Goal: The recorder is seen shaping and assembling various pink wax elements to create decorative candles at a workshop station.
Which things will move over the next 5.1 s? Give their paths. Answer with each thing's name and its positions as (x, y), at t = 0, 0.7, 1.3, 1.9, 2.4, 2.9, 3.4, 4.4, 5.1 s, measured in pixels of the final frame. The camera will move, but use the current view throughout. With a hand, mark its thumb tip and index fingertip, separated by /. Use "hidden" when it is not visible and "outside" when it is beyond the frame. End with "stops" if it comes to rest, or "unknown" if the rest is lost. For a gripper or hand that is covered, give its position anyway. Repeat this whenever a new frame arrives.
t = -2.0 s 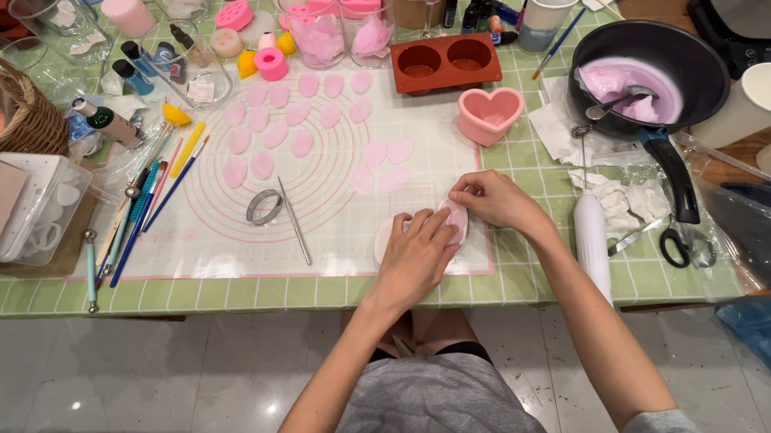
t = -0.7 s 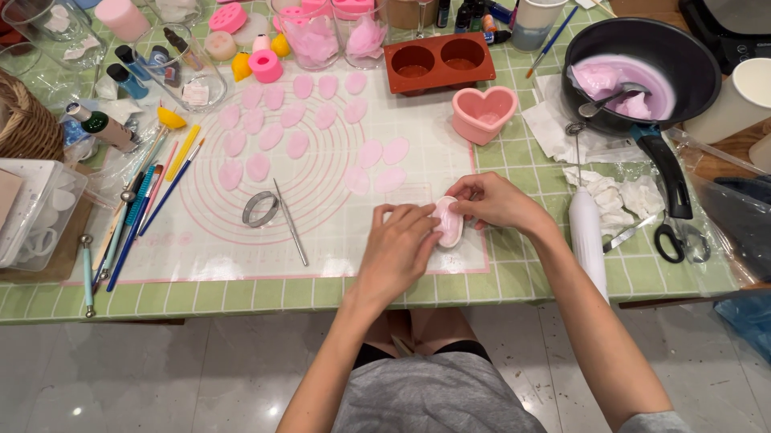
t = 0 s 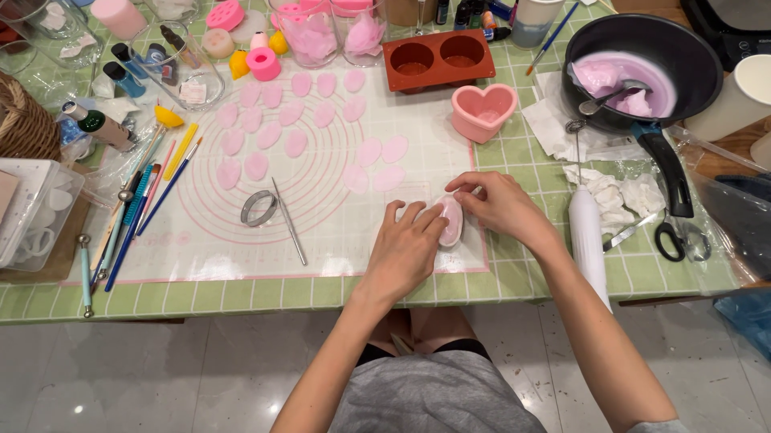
white oval petal mold top half: (380, 240) (380, 240) (380, 240) (385, 239) (389, 239) (444, 213) stops
left hand: (432, 239)/(441, 222) (431, 249)/(446, 229) (433, 245)/(446, 229) (439, 239)/(446, 222) (398, 264)/(394, 214) (459, 237)/(435, 171) (463, 242)/(438, 185) (443, 225)/(436, 202) (446, 247)/(445, 239)
right hand: (459, 197)/(450, 192) (454, 212)/(456, 194) (454, 213)/(456, 199) (456, 221)/(458, 215) (478, 203)/(468, 193) (484, 203)/(472, 195) (475, 206)/(467, 197) (448, 224)/(450, 199) (446, 225)/(451, 200)

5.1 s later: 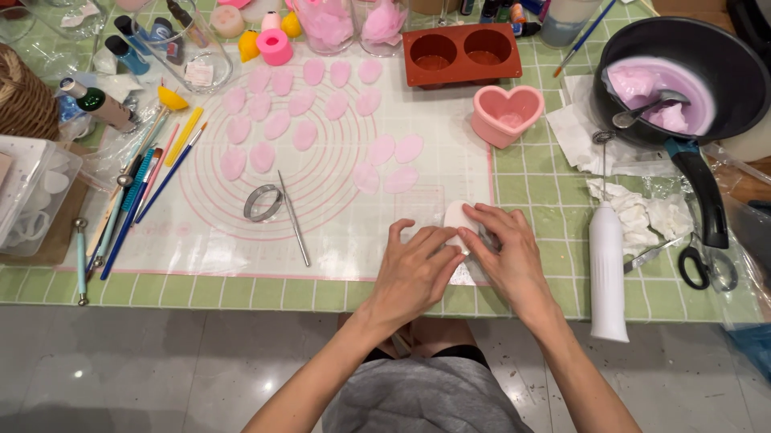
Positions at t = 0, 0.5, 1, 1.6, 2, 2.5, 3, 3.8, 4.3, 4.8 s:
white oval petal mold top half: (460, 225) (460, 229) (461, 228) (458, 238) (454, 248) stops
left hand: (459, 261)/(458, 252) (461, 237)/(443, 212) (462, 239)/(446, 203) (456, 261)/(446, 209) (453, 267)/(437, 228) (450, 262)/(455, 245) (475, 272)/(463, 247) (468, 267)/(467, 237) (460, 261)/(448, 247) (470, 272)/(442, 259)
right hand: (460, 236)/(467, 208) (463, 238)/(466, 210) (468, 235)/(466, 209) (456, 273)/(471, 231) (456, 275)/(460, 249) (460, 270)/(461, 247) (467, 271)/(464, 255) (454, 271)/(458, 255) (456, 273)/(461, 251) (460, 271)/(463, 256)

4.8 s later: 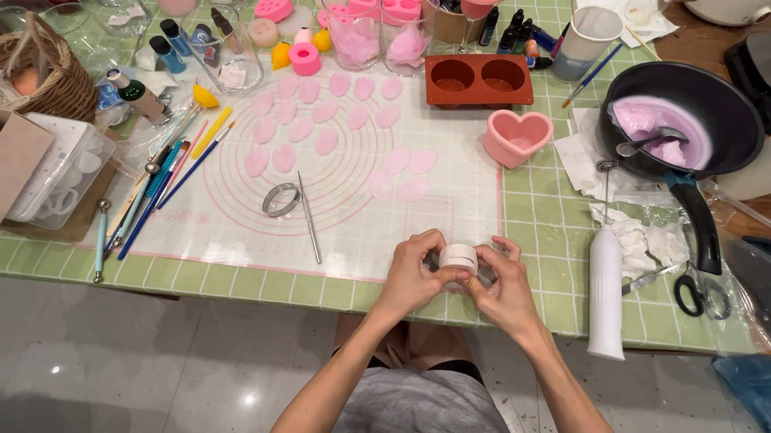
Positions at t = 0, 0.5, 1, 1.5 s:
left hand: (471, 275)/(445, 262) (472, 277)/(450, 261) (476, 279)/(462, 258) (469, 295)/(462, 253)

